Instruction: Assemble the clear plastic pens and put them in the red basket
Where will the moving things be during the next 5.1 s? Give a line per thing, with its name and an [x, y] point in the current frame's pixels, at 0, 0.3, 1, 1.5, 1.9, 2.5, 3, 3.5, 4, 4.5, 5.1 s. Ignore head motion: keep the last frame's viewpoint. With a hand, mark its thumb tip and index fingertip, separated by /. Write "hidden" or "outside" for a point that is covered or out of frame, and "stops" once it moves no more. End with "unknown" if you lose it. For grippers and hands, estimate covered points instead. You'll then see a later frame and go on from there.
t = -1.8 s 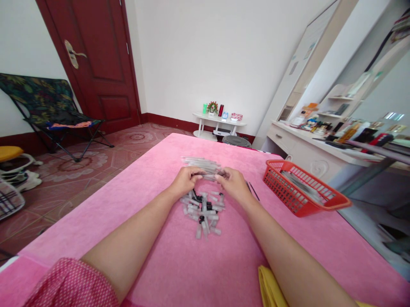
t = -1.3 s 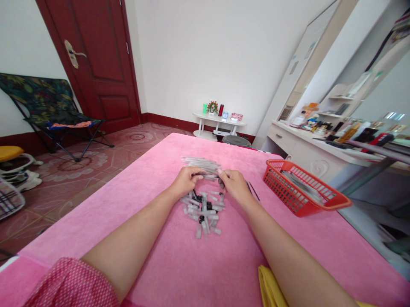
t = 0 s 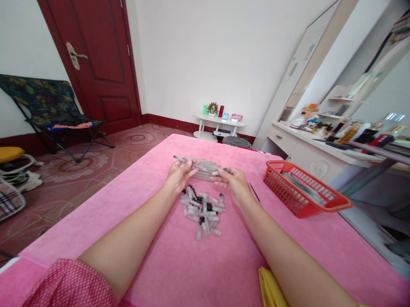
clear plastic pen: [197, 165] [197, 166] [196, 166] [199, 167] [200, 168] [203, 168] [203, 172] [233, 155] [275, 156] hidden hidden
clear plastic pen barrel: hidden hidden hidden hidden hidden hidden hidden hidden hidden [189, 166] [198, 169]
left hand: [193, 162]/[190, 161] [192, 161]/[190, 161] [192, 162]/[189, 161] [195, 162]/[192, 161] [200, 164]/[196, 163] [205, 166]/[198, 164] [207, 171]/[201, 167] [203, 164]/[204, 164] [192, 165]/[192, 164] [194, 168]/[194, 166] [202, 169]/[203, 168]
right hand: [218, 169]/[221, 171] [220, 169]/[221, 173] [215, 176]/[218, 174] [213, 178]/[208, 176] [213, 180]/[212, 176] [215, 177]/[215, 180] [214, 180]/[218, 187] [242, 165]/[237, 163] [277, 160]/[275, 156] [226, 183]/[220, 176] [213, 178]/[210, 174]

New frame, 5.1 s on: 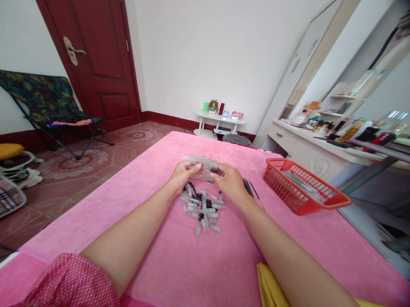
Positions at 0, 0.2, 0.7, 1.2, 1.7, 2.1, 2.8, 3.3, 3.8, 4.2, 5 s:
clear plastic pen barrel: [197, 166] [188, 163] [187, 164] [190, 164] [189, 163] [191, 165] [188, 159] [181, 156] [186, 159] [188, 160] [198, 164]
black ink refill: hidden hidden hidden [232, 183] [216, 178] [215, 178] [204, 159] hidden hidden hidden hidden
small black pen plug: hidden hidden [222, 192] [222, 192] [222, 192] [222, 192] [222, 192] [222, 192] [222, 192] [223, 189] [219, 169]
left hand: [202, 166]/[203, 165] [192, 159]/[193, 161] [192, 160]/[192, 162] [194, 161]/[195, 163] [191, 160]/[192, 162] [195, 161]/[195, 164] [189, 158]/[190, 158] [179, 157]/[180, 153] [187, 158]/[187, 158] [190, 159]/[191, 160] [195, 161]/[195, 162]
right hand: [213, 175]/[210, 171] [215, 182]/[211, 182] [234, 183]/[231, 183] [238, 188]/[238, 184] [224, 184]/[223, 188] [224, 186]/[223, 189] [229, 157]/[227, 154] [217, 181]/[214, 180] [224, 187]/[224, 186] [223, 188]/[224, 187] [218, 169]/[219, 169]

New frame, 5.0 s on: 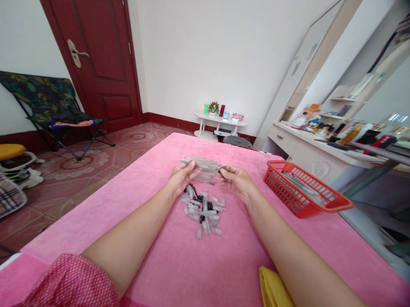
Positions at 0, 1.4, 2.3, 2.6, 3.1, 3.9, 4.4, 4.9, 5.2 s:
left hand: [196, 163]/[197, 164] [203, 169]/[202, 165] stops
right hand: [219, 171]/[221, 171] [217, 172]/[217, 174] [219, 167]/[219, 180] [216, 168]/[218, 177] [217, 169]/[219, 174] [217, 169]/[220, 175] [220, 165]/[219, 180] stops

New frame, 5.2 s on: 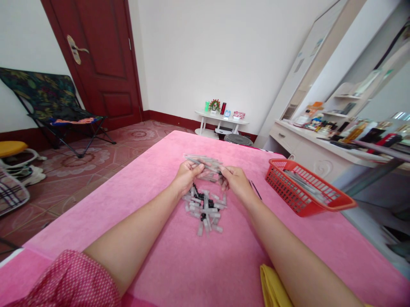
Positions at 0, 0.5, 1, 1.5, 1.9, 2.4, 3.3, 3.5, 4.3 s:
clear plastic pen barrel: [208, 167] [195, 160] [203, 165] [208, 169] [211, 171] [213, 170] [208, 179] [208, 178] [298, 169]
clear pen cap: hidden hidden [228, 184] [231, 167] [229, 168] [224, 170] hidden hidden hidden
left hand: [207, 166]/[205, 163] [201, 160]/[200, 154] [206, 167]/[207, 164] [208, 171]/[210, 168] [210, 172]/[211, 173] [210, 171]/[210, 179] [186, 151]/[198, 154] [177, 152]/[189, 157] [183, 153]/[192, 160]
right hand: [219, 166]/[220, 178] [219, 175]/[226, 185] [228, 178]/[226, 181] [230, 168]/[227, 165] [228, 170]/[225, 166] [226, 170]/[220, 170] [217, 183]/[217, 187] [218, 180]/[216, 183] [295, 166]/[297, 167]

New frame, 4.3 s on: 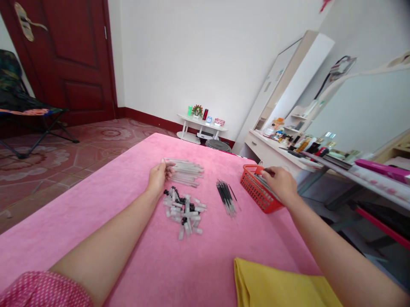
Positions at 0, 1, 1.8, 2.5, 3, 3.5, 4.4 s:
clear plastic pen barrel: hidden [186, 171] [175, 166] [175, 166] [176, 166] [175, 167] [166, 159]
black ink refill: hidden hidden hidden hidden [214, 187] [202, 180] hidden
left hand: [165, 158]/[174, 164] [185, 168]/[185, 173] [179, 165]/[179, 167] [180, 166]/[179, 168] [180, 166]/[179, 167] [179, 165]/[178, 167] [164, 158]/[165, 159]
right hand: [262, 171]/[263, 172] [202, 179]/[202, 177] [225, 186]/[224, 187] [219, 194]/[222, 191] [221, 194]/[220, 190] [208, 184]/[205, 184] [199, 185]/[197, 185]

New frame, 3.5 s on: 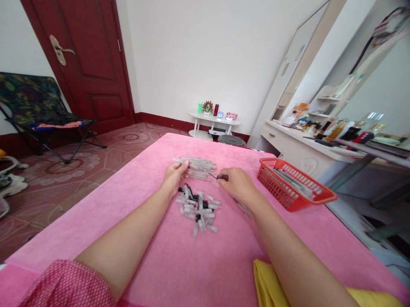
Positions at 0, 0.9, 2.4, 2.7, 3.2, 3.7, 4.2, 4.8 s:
clear plastic pen barrel: [186, 165] [177, 157] [196, 168] [197, 169] [202, 170] stops
left hand: [189, 162]/[190, 164] [175, 156]/[176, 157] [195, 166]/[194, 167] [196, 166]/[195, 167] stops
right hand: [221, 180]/[217, 180] [211, 182]/[209, 182] [212, 175]/[213, 172] [212, 176]/[213, 173] [214, 172]/[214, 175] [216, 168]/[215, 179] stops

